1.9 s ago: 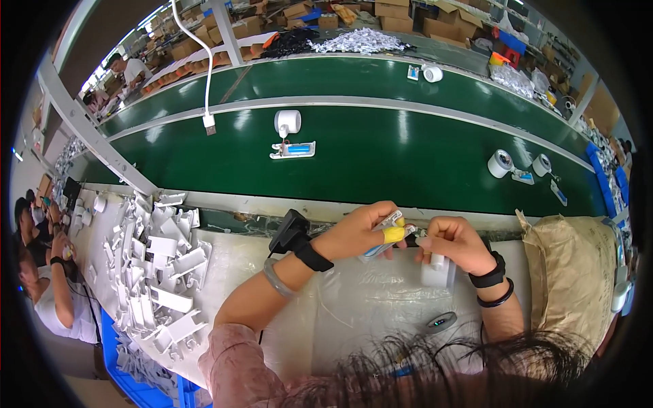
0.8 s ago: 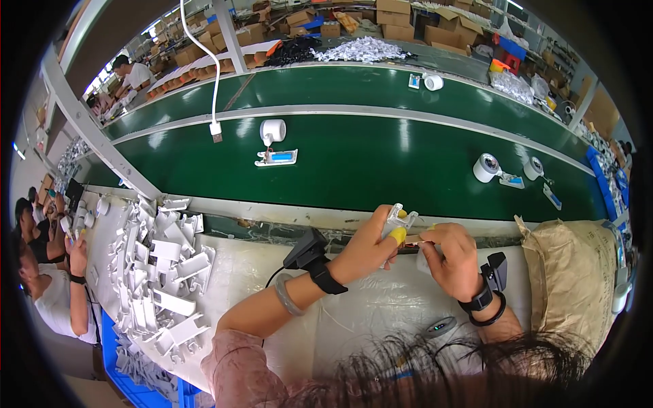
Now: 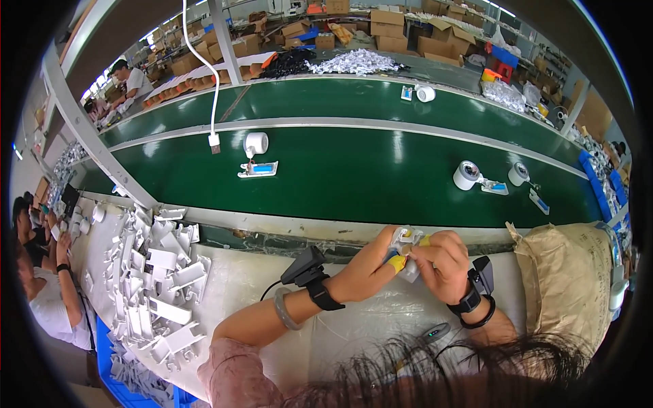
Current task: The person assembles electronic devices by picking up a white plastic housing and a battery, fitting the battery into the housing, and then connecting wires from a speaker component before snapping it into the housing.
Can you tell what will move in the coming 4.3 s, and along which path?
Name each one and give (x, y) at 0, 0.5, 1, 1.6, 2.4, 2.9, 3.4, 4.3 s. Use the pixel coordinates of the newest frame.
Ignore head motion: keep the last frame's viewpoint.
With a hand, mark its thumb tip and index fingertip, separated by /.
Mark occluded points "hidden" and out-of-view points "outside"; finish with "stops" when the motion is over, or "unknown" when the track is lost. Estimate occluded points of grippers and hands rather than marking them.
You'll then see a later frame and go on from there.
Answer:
white mini fan with wired battery housing: (406, 251) (409, 253) (408, 253) (406, 254) (405, 257) (396, 242) (229, 160) (229, 160)
white mini fan with wired battery housing: (476, 180) (476, 180) (476, 180) (476, 180) (476, 180) (476, 180) (476, 180) (396, 234)
left hand: (399, 260)/(408, 226) (398, 264)/(407, 236) (404, 263)/(406, 234) (395, 259)/(403, 235) (397, 264)/(406, 238) (380, 229)/(389, 218) (342, 205)/(342, 181) (397, 245)/(395, 222)
right hand: (416, 255)/(418, 252) (414, 259)/(417, 253) (414, 260)/(414, 254) (412, 260)/(414, 254) (411, 262)/(413, 256) (414, 248)/(418, 237) (444, 195)/(450, 169) (416, 233)/(412, 220)

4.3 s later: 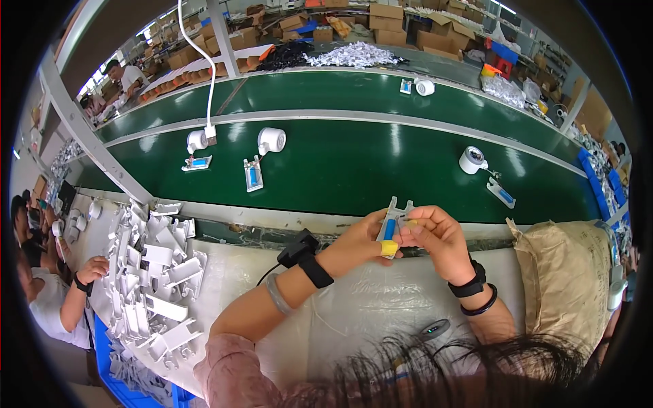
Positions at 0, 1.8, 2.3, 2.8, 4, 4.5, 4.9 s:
white mini fan with wired battery housing: (396, 230) (392, 233) (394, 235) (396, 237) (399, 239) (400, 238) (379, 234)
left hand: (396, 240)/(394, 216) (385, 235)/(391, 222) (390, 245)/(397, 216) (395, 250)/(402, 220) (398, 251)/(404, 224) (391, 246)/(398, 226) (369, 211)/(379, 206)
right hand: (415, 227)/(411, 215) (412, 235)/(416, 231) (405, 244)/(408, 236) (408, 243)/(410, 240) (407, 247)/(409, 244) (405, 246)/(408, 244) (408, 241)/(412, 218)

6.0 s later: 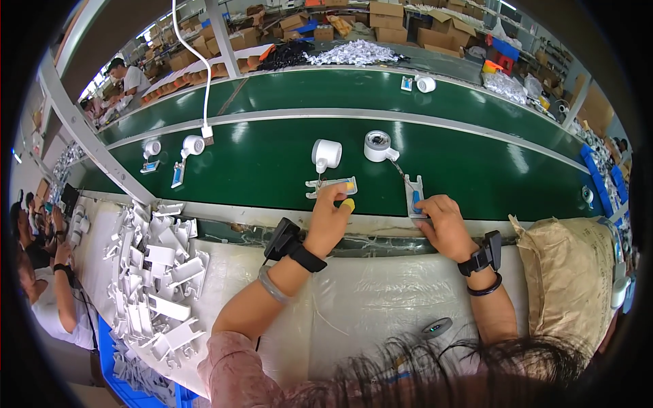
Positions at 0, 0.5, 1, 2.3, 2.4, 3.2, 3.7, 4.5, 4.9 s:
white mini fan with wired battery housing: (395, 165) (390, 190) (385, 235) (391, 230) (392, 230) (392, 233) stops
left hand: (346, 204)/(344, 184) (384, 222)/(392, 221) (391, 274)/(400, 262) (379, 229)/(385, 221) (379, 230)/(386, 223) (387, 235)/(392, 224) (385, 232)/(395, 219) (387, 239)/(400, 221) (387, 241)/(401, 222)
right hand: (421, 223)/(420, 208) (402, 244)/(405, 230) (410, 247)/(389, 229) (404, 245)/(411, 240) (407, 242)/(414, 239) (405, 239)/(407, 231) (407, 238)/(407, 229) (404, 239)/(405, 235) (403, 240)/(405, 236)

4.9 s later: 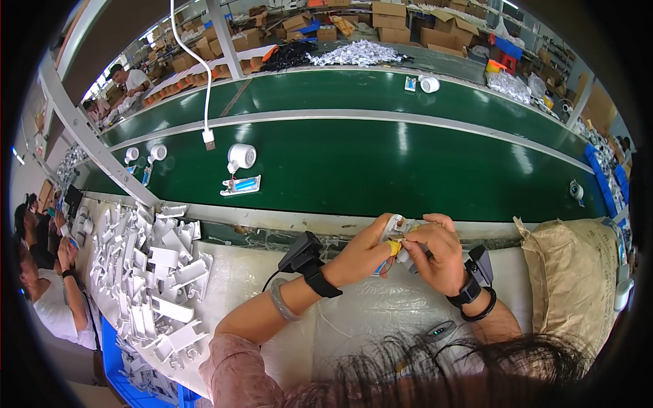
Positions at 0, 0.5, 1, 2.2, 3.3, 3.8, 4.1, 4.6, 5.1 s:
white mini fan with wired battery housing: (398, 240) (398, 239) (401, 240) (404, 238) (418, 244) (415, 245) (412, 244) (413, 243) (414, 248)

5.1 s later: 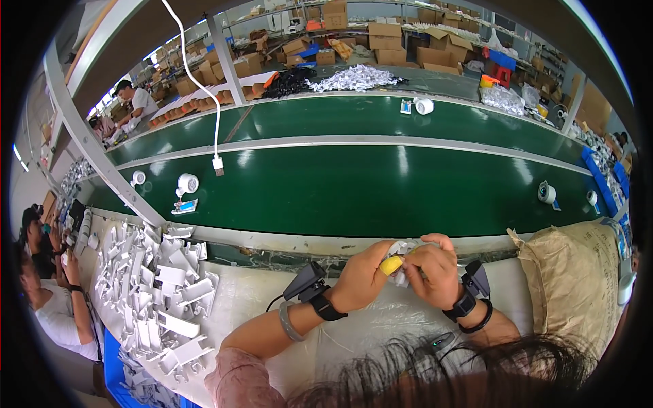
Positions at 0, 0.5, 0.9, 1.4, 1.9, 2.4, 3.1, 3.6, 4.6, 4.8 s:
white mini fan with wired battery housing: (399, 259) (347, 214) (302, 177) stops
white mini fan with wired battery housing: (440, 344) (440, 344) (440, 344) (440, 344) (440, 344) (414, 297) (417, 299) (404, 275) (392, 256) (395, 256)
left hand: (391, 260)/(399, 243) (323, 205)/(330, 199) (370, 240)/(378, 222) (401, 284)/(408, 270) (430, 368)/(456, 337) (388, 281)/(386, 264) (391, 306)/(386, 299) (385, 263)/(379, 237) (382, 249)/(389, 234) (386, 261)/(393, 238)
right hand: (406, 263)/(407, 262) (514, 299)/(467, 333) (566, 324)/(501, 375) (548, 336)/(492, 375) (531, 335)/(483, 362) (409, 285)/(408, 269) (414, 287)/(416, 281) (408, 288)/(400, 279) (412, 255)/(415, 252) (410, 256)/(413, 253)

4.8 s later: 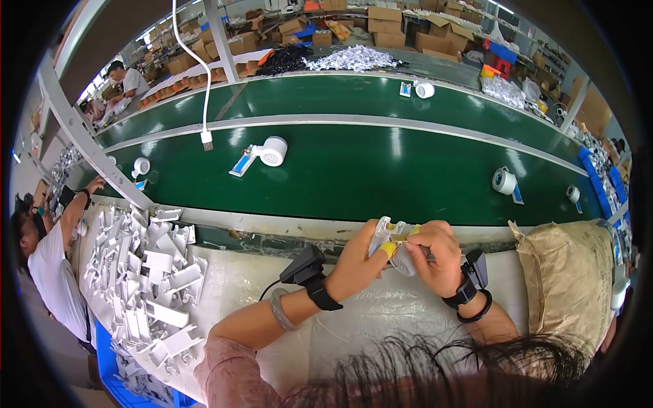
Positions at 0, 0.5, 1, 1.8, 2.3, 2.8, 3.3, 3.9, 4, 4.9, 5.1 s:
white mini fan with wired battery housing: (396, 245) (397, 247) (398, 249) (401, 252) (400, 253) (397, 248) (320, 180) stops
white mini fan with wired battery housing: (506, 184) (506, 184) (506, 184) (506, 184) (506, 184) (506, 184) (506, 184) (447, 183) (441, 184) (395, 201) (396, 203)
left hand: (383, 248)/(391, 224) (388, 256)/(395, 223) (388, 259)/(397, 222) (393, 261)/(400, 232) (394, 259)/(398, 234) (382, 238)/(390, 226) (390, 261)/(400, 246) (392, 268)/(403, 259) (392, 268)/(403, 259) (363, 235)/(372, 206) (367, 229)/(373, 202)
right hand: (409, 244)/(413, 241) (406, 254)/(407, 249) (405, 255)/(406, 250) (405, 256)/(407, 252) (407, 255)/(408, 252) (403, 255)/(406, 244) (406, 249)/(401, 229) (459, 207)/(462, 203) (459, 207)/(461, 205) (420, 232)/(401, 210) (419, 229)/(407, 216)

